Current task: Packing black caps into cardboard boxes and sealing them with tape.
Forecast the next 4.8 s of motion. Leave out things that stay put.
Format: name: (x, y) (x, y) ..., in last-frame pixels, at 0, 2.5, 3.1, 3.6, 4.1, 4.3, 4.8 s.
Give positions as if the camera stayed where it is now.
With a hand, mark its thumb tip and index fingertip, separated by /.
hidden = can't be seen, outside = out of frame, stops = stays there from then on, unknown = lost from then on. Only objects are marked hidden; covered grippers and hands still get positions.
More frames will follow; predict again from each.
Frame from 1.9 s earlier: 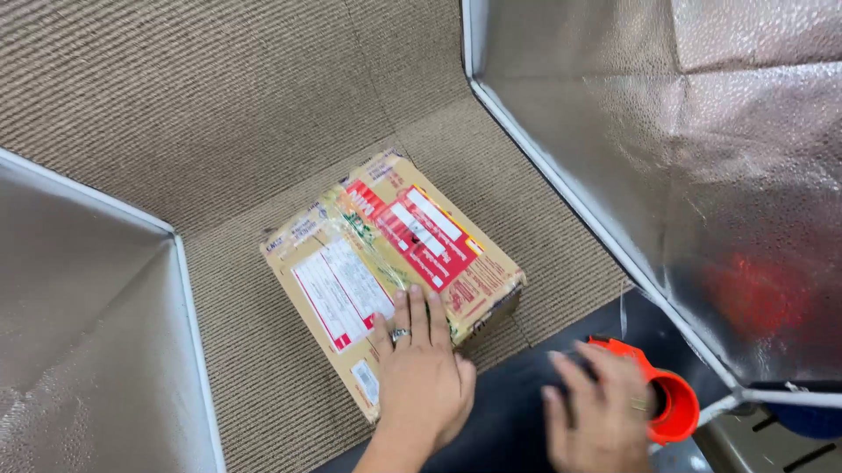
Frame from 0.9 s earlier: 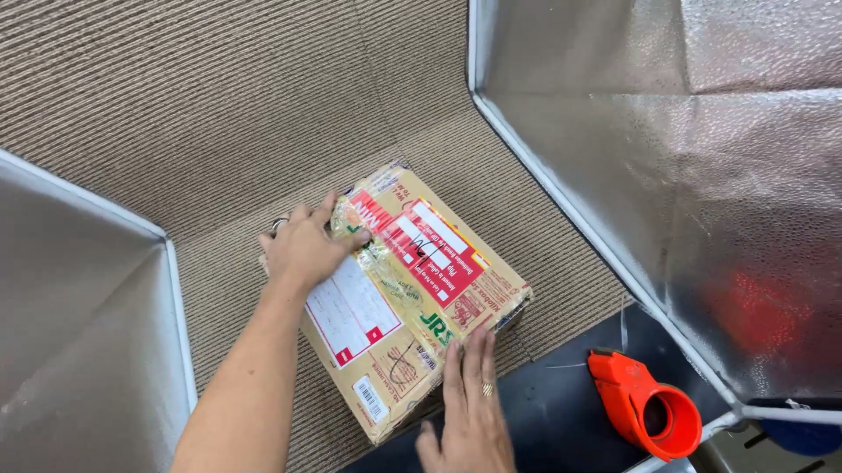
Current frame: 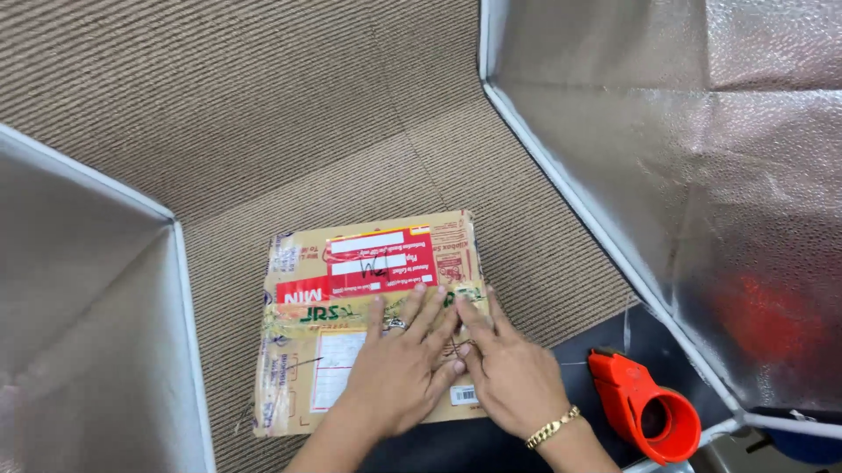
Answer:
cardboard box with red and white labels: (368, 319) (414, 347) stops
orange tape dispenser: (645, 407) hidden hidden (568, 449) (650, 416) (664, 422) (664, 422)
left hand: (464, 361)/(457, 306) (437, 181)/(440, 179) (449, 195)/(448, 165) (421, 215)/(390, 173) (411, 213)/(396, 201) (464, 263)/(419, 194) (439, 248)/(433, 252)

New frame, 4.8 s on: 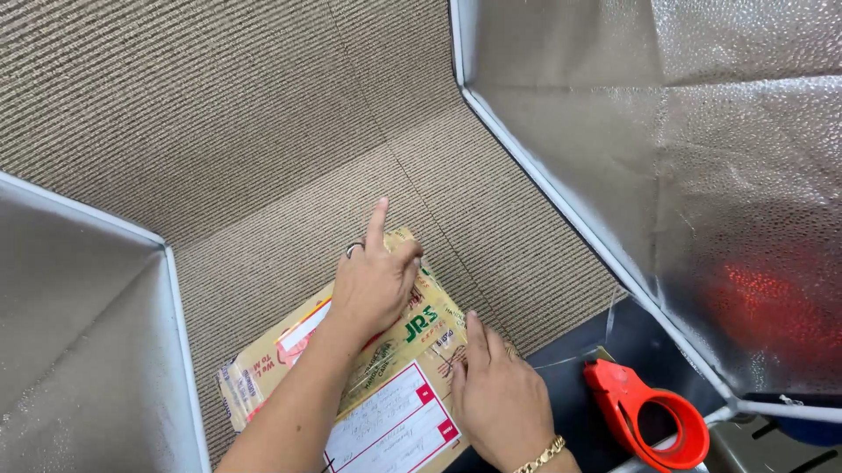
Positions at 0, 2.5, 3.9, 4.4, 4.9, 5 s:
orange tape dispenser: (647, 415) hidden hidden hidden (598, 438) (620, 417)
left hand: (420, 255)/(415, 259) (467, 369)/(477, 378) (388, 231)/(363, 191) (388, 233)/(360, 200) (371, 242)/(338, 211) (365, 243)/(331, 211)

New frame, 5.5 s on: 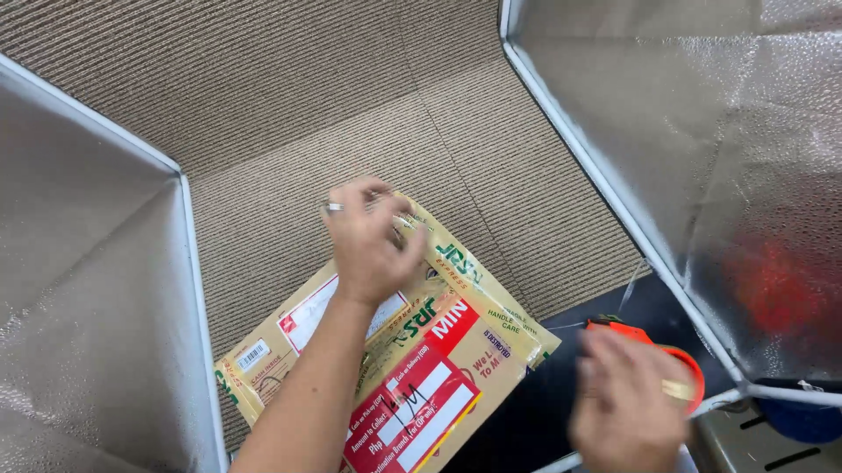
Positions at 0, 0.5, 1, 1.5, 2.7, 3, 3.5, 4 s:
cardboard box with red and white labels: (379, 349) (379, 349) (393, 358) (388, 358) (390, 388) (371, 414) (363, 428) (354, 438)
left hand: (419, 223)/(409, 211) (426, 222)/(419, 229) (454, 226)/(425, 226) (389, 179)/(390, 226) outside/(307, 457) outside/(327, 468) outside outside/(319, 467)
right hand: (593, 356)/(586, 336) (498, 339)/(495, 285) (530, 335)/(511, 315) (544, 332)/(511, 309) (524, 335)/(503, 311) (525, 324)/(502, 315) (517, 323)/(506, 335) (514, 334)/(503, 292)

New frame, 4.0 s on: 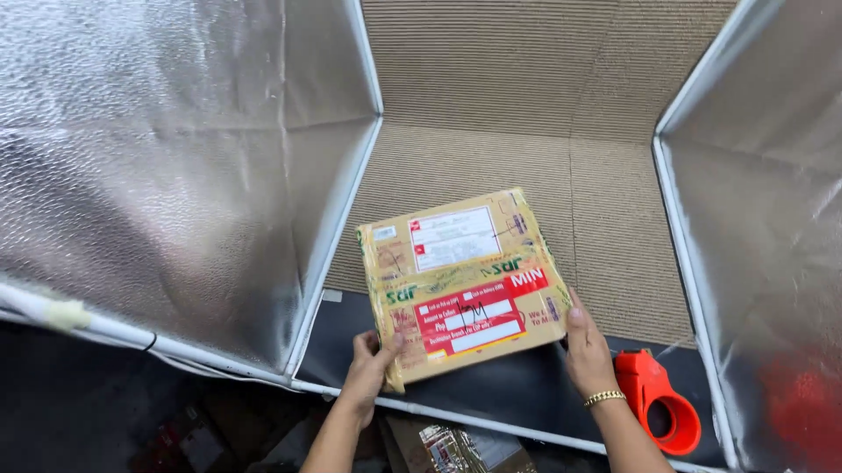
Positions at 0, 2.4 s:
cardboard box with red and white labels: (463, 284) outside
left hand: (398, 334)/(381, 335) outside
right hand: (573, 309)/(572, 290) outside

